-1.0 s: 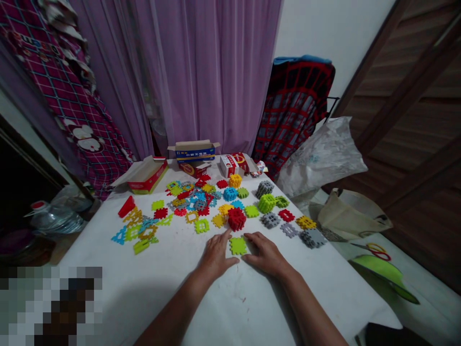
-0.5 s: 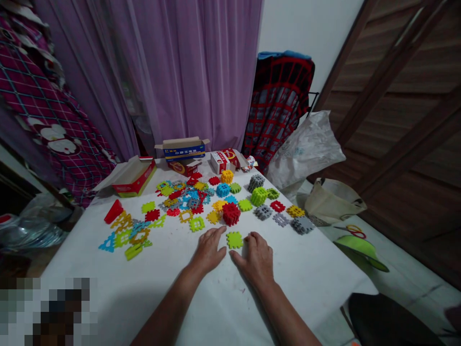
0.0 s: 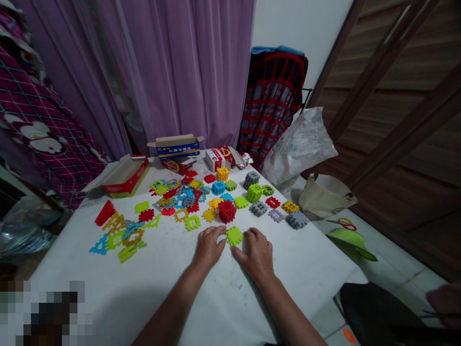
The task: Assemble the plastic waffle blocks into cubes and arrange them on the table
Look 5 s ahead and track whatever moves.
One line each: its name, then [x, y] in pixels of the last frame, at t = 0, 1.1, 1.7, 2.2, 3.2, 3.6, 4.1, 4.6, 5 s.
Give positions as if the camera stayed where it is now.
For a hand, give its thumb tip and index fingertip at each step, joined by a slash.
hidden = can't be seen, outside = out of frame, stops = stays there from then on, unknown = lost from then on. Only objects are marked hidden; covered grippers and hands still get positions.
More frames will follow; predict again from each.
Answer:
solid lime green square tile: [234, 235] [234, 235] [234, 235] [234, 235] [243, 223] [241, 200] stops
left hand: [223, 240]/[226, 228] [220, 239]/[226, 232] [220, 240]/[226, 234] [219, 239]/[226, 234] [218, 238]/[225, 232] [218, 239]/[225, 234] [219, 239]/[225, 235] [218, 239]/[225, 234] [203, 240]/[210, 237]
right hand: [236, 247]/[244, 233] [244, 212]/[252, 207] [239, 206]/[248, 204] [243, 210]/[249, 206] [245, 230]/[251, 224] [242, 203]/[250, 201] [242, 204]/[249, 202] [244, 205]/[247, 203] [211, 224]/[209, 223]

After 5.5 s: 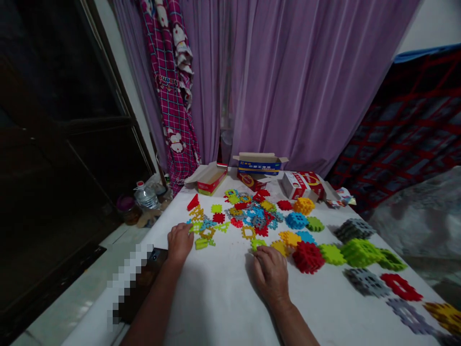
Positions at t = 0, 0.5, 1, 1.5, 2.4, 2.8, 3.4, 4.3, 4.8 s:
slotted lime green square tile: [196, 227] [199, 226] [240, 235] [258, 257] [261, 243] stops
left hand: [191, 232]/[193, 225] [201, 227]/[202, 227] [233, 231]/[233, 237] [254, 256]/[249, 252] [255, 244]/[252, 249] [254, 246]/[251, 251] [251, 247]/[252, 253] [220, 209]/[212, 206] [222, 208]/[216, 205]
right hand: [257, 257]/[253, 254] [261, 260]/[256, 256] [260, 257]/[257, 249] [267, 260]/[265, 260] [275, 268]/[274, 269] [274, 267]/[273, 269] [274, 267]/[272, 269] [276, 265]/[274, 266] [276, 263]/[274, 265]

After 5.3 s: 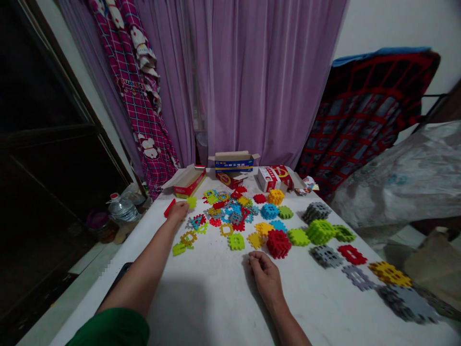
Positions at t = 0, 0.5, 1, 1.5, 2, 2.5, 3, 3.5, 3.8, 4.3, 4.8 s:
solid lime green square tile: [191, 202] [243, 248] [247, 252] [295, 261] [299, 236] stops
solid lime green square tile: [212, 199] [212, 199] [212, 199] [212, 199] [212, 199] [212, 199] [212, 199] [212, 199] [211, 199] [223, 223] [253, 250]
left hand: [193, 205]/[192, 208] [242, 251]/[237, 255] [247, 254]/[241, 260] [246, 250]/[245, 258] [247, 257]/[244, 259] [247, 258]/[245, 260] [234, 240]/[232, 244] [212, 203]/[211, 201] [209, 199]/[209, 201] [223, 226]/[219, 229] [253, 253]/[248, 254]
right hand: [249, 255]/[248, 257] [249, 262]/[254, 251] [249, 263]/[256, 259] [295, 274]/[303, 274] [298, 246]/[308, 246] [298, 241]/[307, 242] [302, 246]/[308, 245] [303, 245]/[305, 244] [304, 244]/[305, 244] [306, 246]/[306, 245] [265, 263]/[264, 256]

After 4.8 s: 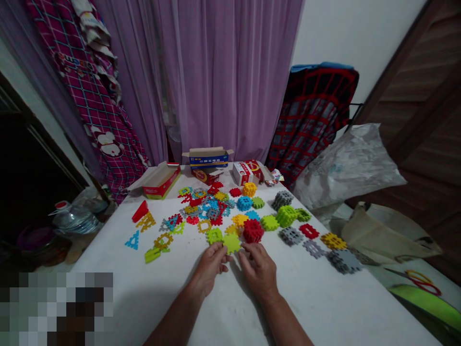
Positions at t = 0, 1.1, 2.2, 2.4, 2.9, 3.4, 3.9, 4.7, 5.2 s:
solid lime green square tile: [231, 242] [245, 244] [270, 220] stops
lime green square frame tile: [184, 191] [184, 191] [184, 191] [184, 191] [184, 191] [184, 191] [188, 206] [195, 240] [193, 243]
left hand: [231, 246]/[227, 247] [229, 247]/[229, 250] [234, 253]/[232, 255] [230, 250]/[229, 252] [197, 215]/[198, 216] [183, 196]/[184, 194] unknown
right hand: [242, 253]/[241, 246] [249, 255]/[255, 248] [269, 228]/[279, 227] [273, 232]/[280, 230] [275, 234]/[276, 233] stops

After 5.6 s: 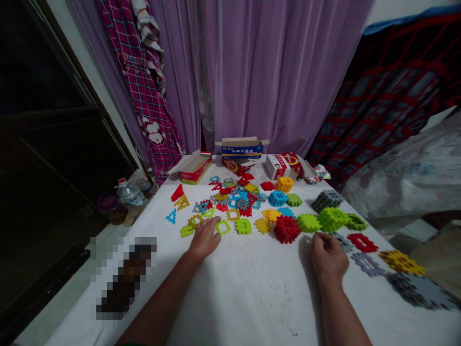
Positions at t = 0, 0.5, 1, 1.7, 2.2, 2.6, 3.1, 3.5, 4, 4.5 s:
lime green square frame tile: [223, 227] [222, 227] [243, 224] stops
mustard yellow square frame tile: [194, 221] [194, 221] [194, 221] [194, 221] [194, 221] [194, 221] [197, 219] [197, 219] [197, 219] [230, 218]
left hand: [216, 234]/[220, 219] [221, 234]/[216, 225] [240, 233]/[237, 222] [239, 236]/[234, 224] [238, 236]/[236, 224] [199, 227]/[196, 219] [194, 223]/[196, 214] [187, 222]/[191, 212] [197, 223]/[200, 219] [225, 217]/[225, 220]

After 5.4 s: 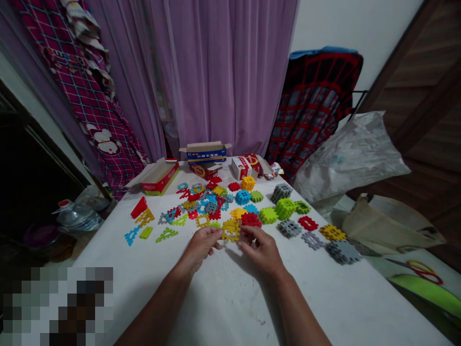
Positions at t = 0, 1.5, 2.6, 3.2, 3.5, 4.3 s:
mustard yellow square frame tile: [231, 232] [275, 235] [270, 232] stops
left hand: [225, 230]/[222, 235] [217, 232]/[218, 230] [197, 227]/[196, 227] [164, 223]/[166, 222] [152, 221]/[146, 217] [193, 196]/[195, 194]
right hand: [240, 242]/[240, 228] [274, 243]/[281, 242] [269, 240]/[277, 239] [278, 242]/[280, 243] [277, 243]/[278, 244] [279, 238]/[280, 240]

